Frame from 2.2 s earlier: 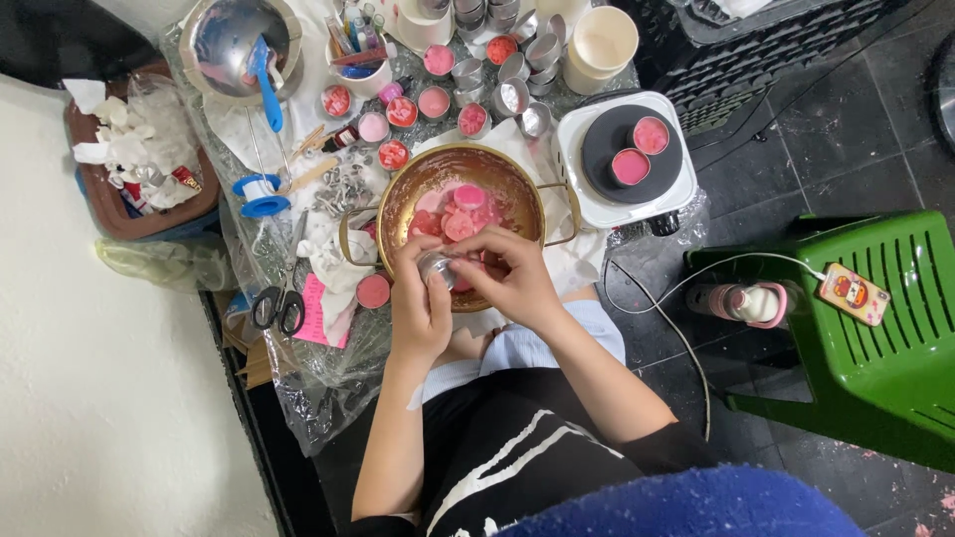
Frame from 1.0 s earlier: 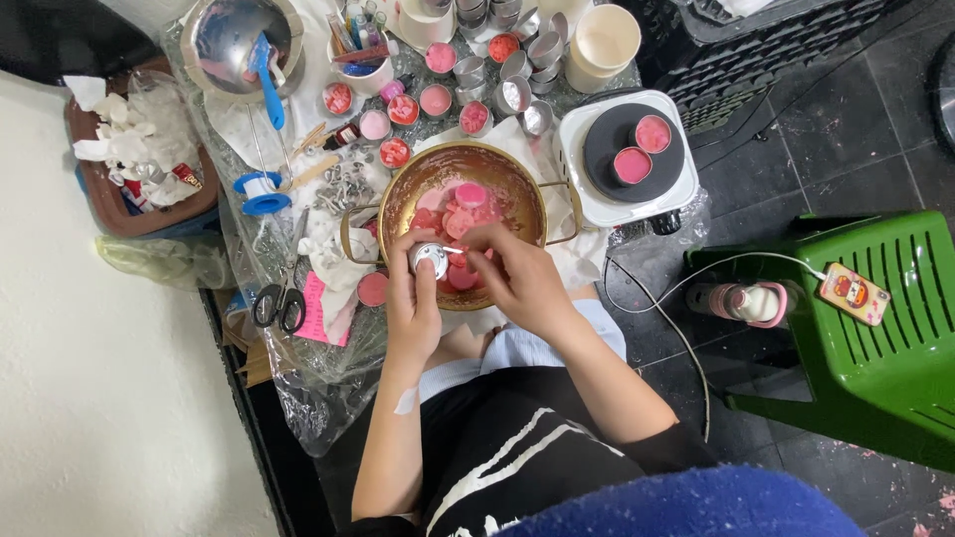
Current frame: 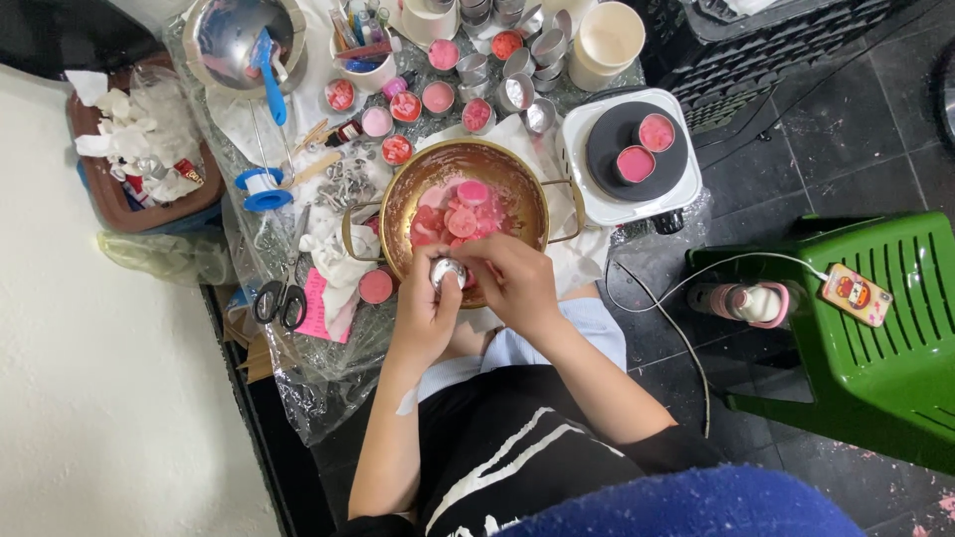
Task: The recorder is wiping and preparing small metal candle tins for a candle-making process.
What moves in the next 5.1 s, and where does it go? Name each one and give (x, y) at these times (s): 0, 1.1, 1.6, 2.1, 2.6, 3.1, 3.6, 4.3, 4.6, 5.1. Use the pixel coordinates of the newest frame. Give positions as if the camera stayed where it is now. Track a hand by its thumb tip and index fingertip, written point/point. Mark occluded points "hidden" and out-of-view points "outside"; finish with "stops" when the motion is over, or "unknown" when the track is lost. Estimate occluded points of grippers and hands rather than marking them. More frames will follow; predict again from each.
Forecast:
small metal tin with pink wax: (448, 274) (433, 269) (435, 265) (441, 268) (440, 261) (447, 264) stops
small thin metal tool: hidden (457, 256) hidden hidden hidden hidden hidden (490, 222) (482, 232) (468, 249)
left hand: (453, 271)/(449, 252) (428, 266)/(437, 243) (440, 275)/(436, 242) (454, 280)/(442, 253) (454, 269)/(440, 247) (460, 274)/(444, 248) (454, 262)/(442, 242) (453, 265)/(444, 230) (439, 263)/(435, 221) (453, 272)/(439, 231)
right hand: (468, 262)/(460, 249) (479, 263)/(471, 249) (495, 246)/(477, 219) (477, 274)/(469, 264) (474, 272)/(466, 262) (481, 265)/(473, 257) (478, 263)/(470, 258) (496, 235)/(495, 218) (496, 236)/(502, 204) (489, 258)/(481, 246)

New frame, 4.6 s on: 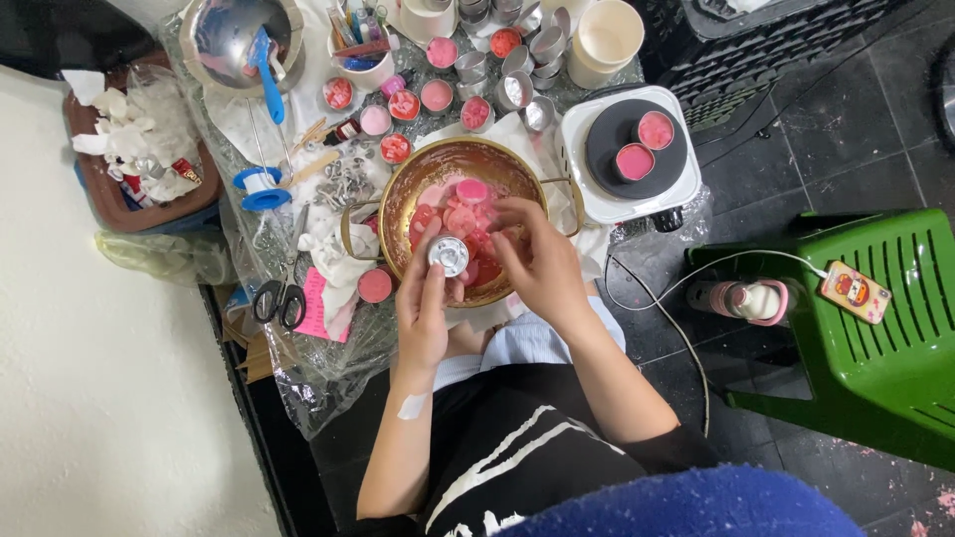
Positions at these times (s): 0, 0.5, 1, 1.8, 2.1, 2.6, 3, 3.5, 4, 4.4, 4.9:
small metal tin with pink wax: (448, 257) (448, 260) (449, 267) (436, 261) (438, 263) (438, 263) (440, 263) (452, 265) (345, 276) (364, 289) (362, 303)
small thin metal tool: (482, 232) (469, 249) hidden hidden hidden hidden hidden hidden hidden hidden hidden
left hand: (439, 264)/(435, 222) (453, 273)/(439, 231) (441, 279)/(450, 242) (426, 270)/(432, 231) (449, 282)/(422, 241) (459, 286)/(427, 242) (461, 284)/(430, 242) (471, 287)/(446, 233) (376, 279)/(337, 245) (388, 301)/(355, 269) (390, 248)/(377, 254)
right hand: (497, 237)/(502, 204) (489, 259)/(481, 246) (490, 263)/(482, 254) (505, 254)/(475, 224) (487, 257)/(480, 243) (503, 261)/(466, 237) (487, 265)/(475, 247) (495, 257)/(484, 253) (507, 245)/(483, 205) (493, 243)/(482, 223) (486, 228)/(481, 210)

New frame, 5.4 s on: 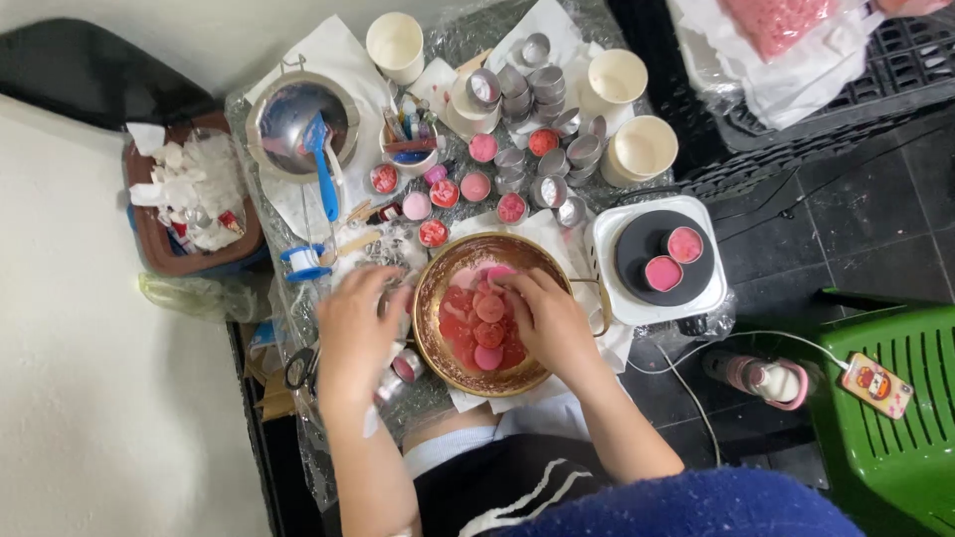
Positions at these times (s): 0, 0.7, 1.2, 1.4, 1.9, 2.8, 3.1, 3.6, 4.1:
small metal tin with pink wax: (388, 388) (388, 388) (388, 388) (388, 388) (429, 404) (494, 429) (490, 352) (483, 315) (477, 305)
small metal tin with pink wax: (406, 365) (414, 397) (419, 385) stops
left hand: (405, 288)/(396, 272) (304, 240)/(316, 237) (336, 255)/(336, 252) (368, 286)/(363, 279) (482, 447)/(488, 429) (504, 457)/(511, 420) (499, 375)/(474, 346) (495, 340)/(479, 303) (484, 328)/(466, 288)
right hand: (514, 298)/(499, 279) (433, 449)/(416, 408) (436, 419)/(418, 385) (457, 394)/(444, 370) (529, 327)/(511, 310) (514, 349)/(502, 330) (517, 339)/(501, 323) (505, 320)/(497, 307) (510, 303)/(489, 286)

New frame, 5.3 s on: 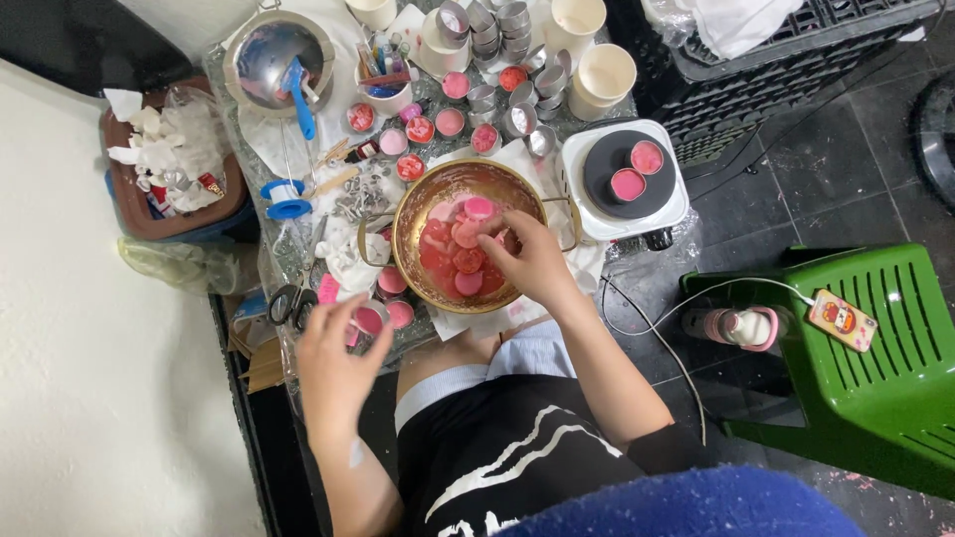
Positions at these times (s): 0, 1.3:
small metal tin with pink wax: (367, 319) (379, 300)
left hand: (389, 324)/(361, 296) (381, 279)/(367, 260)
right hand: (482, 242)/(489, 233) (503, 217)/(493, 198)

